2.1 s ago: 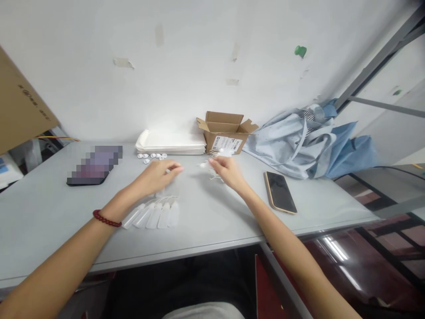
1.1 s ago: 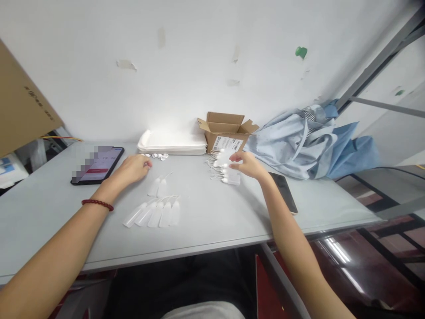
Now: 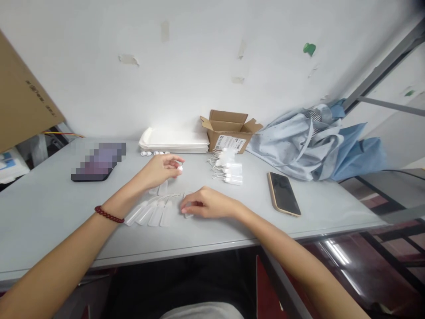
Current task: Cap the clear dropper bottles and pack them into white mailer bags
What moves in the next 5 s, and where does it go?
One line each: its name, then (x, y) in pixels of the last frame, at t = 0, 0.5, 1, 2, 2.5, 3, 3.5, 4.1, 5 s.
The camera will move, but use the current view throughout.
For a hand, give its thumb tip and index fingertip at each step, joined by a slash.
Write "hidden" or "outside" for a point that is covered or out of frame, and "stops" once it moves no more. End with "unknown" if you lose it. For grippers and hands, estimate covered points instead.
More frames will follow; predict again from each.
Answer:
clear dropper bottle: (185, 208) (194, 177) (196, 177) (199, 176) (200, 176) (201, 177) (198, 173) (198, 171) (203, 173)
small white cap: (180, 167) (187, 167) (189, 172) (191, 171) (192, 171) (192, 172) (191, 169) (190, 170) (196, 173)
left hand: (184, 172)/(184, 164) (189, 169)/(189, 166) (192, 174)/(191, 170) (192, 175)/(194, 168) (194, 174)/(195, 173) (194, 176)/(196, 174) (193, 168)/(187, 180) (193, 165)/(190, 181) (198, 175)/(189, 188)
right hand: (185, 212)/(182, 213) (193, 190)/(190, 185) (202, 185)/(199, 183) (203, 177)/(202, 174) (203, 176)/(203, 173) (203, 176)/(203, 173) (198, 175)/(200, 170) (200, 171)/(196, 172) (203, 168)/(202, 177)

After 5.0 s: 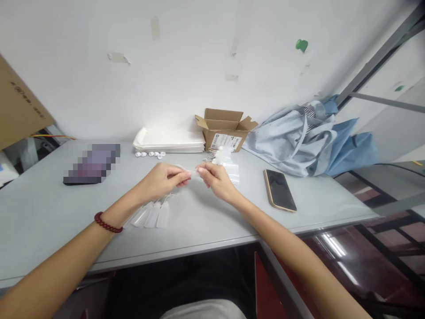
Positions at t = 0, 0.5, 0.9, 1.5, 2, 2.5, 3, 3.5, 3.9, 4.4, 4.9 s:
clear dropper bottle: (198, 173) (200, 168) (227, 155) (228, 156) (224, 155) hidden hidden hidden hidden hidden hidden
clear dropper bottle: (163, 215) (163, 215) (163, 215) (163, 215) (163, 215) (167, 214) (184, 178) (189, 173) (189, 178) (193, 176) (195, 176)
small white cap: (191, 173) (194, 168) (220, 153) (220, 154) hidden hidden hidden hidden hidden hidden hidden
small white cap: hidden hidden hidden hidden hidden hidden (165, 154) (181, 165) (182, 173) (184, 171) (185, 170)
small white cap: (163, 153) (163, 153) (163, 153) (171, 156) (175, 154) stops
left hand: (193, 174)/(185, 188) (187, 171)/(184, 180) (157, 161)/(162, 158) (159, 162)/(166, 159) (162, 163)/(173, 158) (165, 160)/(173, 158) (169, 156)/(167, 151) (182, 166)/(185, 164) (184, 173)/(187, 175) (186, 175)/(188, 169) (187, 174)/(188, 175)
right hand: (198, 168)/(198, 176) (202, 160)/(208, 173) (230, 152)/(227, 154) (228, 153)/(229, 153) (169, 215)/(165, 204) (166, 230)/(161, 221) (183, 191)/(180, 186) (192, 181)/(191, 180) (196, 180)/(194, 179) (199, 175)/(198, 172) (200, 176)/(199, 171)

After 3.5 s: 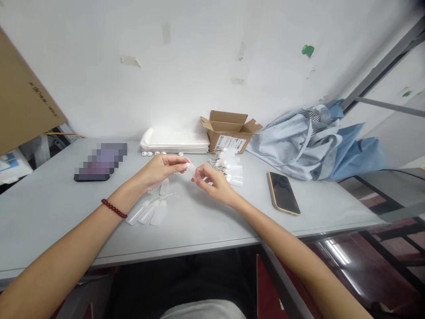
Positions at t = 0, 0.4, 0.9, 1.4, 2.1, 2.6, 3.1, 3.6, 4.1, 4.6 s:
small white cap: (187, 165) (187, 173) (190, 171) (191, 170) (191, 171) (192, 170) (191, 168) (193, 168) stops
left hand: (189, 166)/(191, 164) (190, 173)/(192, 174) (191, 174)/(194, 169) (193, 174)/(193, 174) (193, 175)/(195, 173) (195, 173)/(196, 173) (194, 166)/(191, 179) (195, 169)/(191, 179) (196, 171)/(193, 175) (197, 170)/(192, 182)
right hand: (197, 181)/(197, 179) (201, 180)/(200, 179) (205, 175)/(203, 172) (206, 176)/(204, 172) (205, 174)/(204, 171) (205, 172)/(206, 170) (202, 169)/(201, 166) (204, 166)/(201, 169) (203, 169)/(200, 170) (204, 166)/(204, 173)

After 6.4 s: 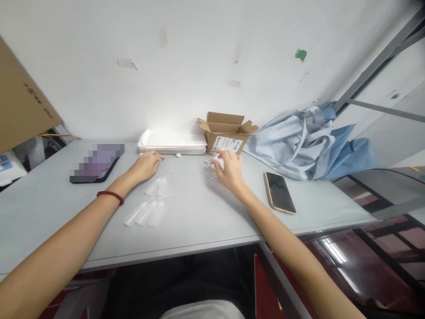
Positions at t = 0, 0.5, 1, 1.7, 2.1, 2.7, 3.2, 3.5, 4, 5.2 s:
clear dropper bottle: (156, 214) (156, 214) (170, 208) (187, 178) (190, 178) (191, 175) (189, 178) (190, 179) (189, 178) (194, 175)
small white cap: (160, 157) (162, 161) (172, 163) (182, 164) (187, 165) (187, 165) (185, 168) (185, 169) (185, 169) (187, 173)
left hand: (161, 161)/(165, 160) (163, 163)/(168, 160) (174, 167)/(176, 163) (185, 165)/(184, 165) (187, 168)/(187, 167) (187, 166)/(188, 160) (187, 165)/(189, 166) (187, 168)/(187, 163) (188, 168)/(188, 165) (192, 174)/(187, 185)
right hand: (213, 161)/(214, 155) (165, 239)/(152, 219) (167, 228)/(165, 215) (184, 191)/(182, 187) (187, 189)/(187, 187) (195, 176)/(198, 175) (194, 179)/(197, 177) (194, 178)/(198, 178) (193, 179)/(198, 177) (197, 169)/(201, 172)

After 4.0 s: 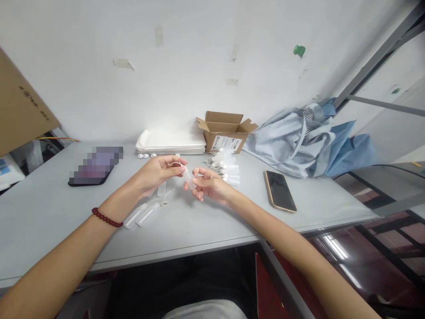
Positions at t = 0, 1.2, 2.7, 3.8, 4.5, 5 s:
clear dropper bottle: (189, 179) (193, 176) (196, 172) (197, 173) (200, 169) (234, 151)
small white cap: (184, 169) (186, 174) (187, 172) (190, 173) (193, 168) hidden
left hand: (188, 169)/(188, 165) (191, 174)/(187, 186) (190, 170)/(184, 184) (194, 172)/(189, 184) (184, 166)/(182, 174) (143, 160)/(144, 158)
right hand: (193, 180)/(198, 178) (196, 169)/(200, 172) (193, 174)/(193, 174) (199, 169)/(196, 172) (203, 161)/(208, 172) (233, 147)/(230, 144)

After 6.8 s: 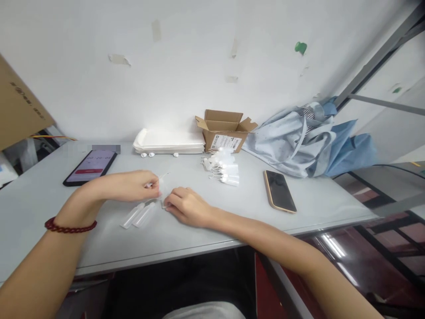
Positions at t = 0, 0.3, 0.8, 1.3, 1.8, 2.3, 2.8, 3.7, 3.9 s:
clear dropper bottle: (143, 215) (143, 216) (164, 206) (177, 189) (180, 185) (181, 182) (182, 181) (185, 181) (186, 180)
clear dropper tip: (163, 206) (167, 204) (177, 189) (186, 180) (186, 176) stops
right hand: (166, 209)/(166, 207) (169, 207)/(171, 207) (178, 193)/(180, 192) (189, 181)/(183, 179) (189, 179)/(183, 174) (189, 177)/(185, 180) (188, 178)/(186, 177) (185, 182)/(186, 178) (185, 184)/(186, 176)

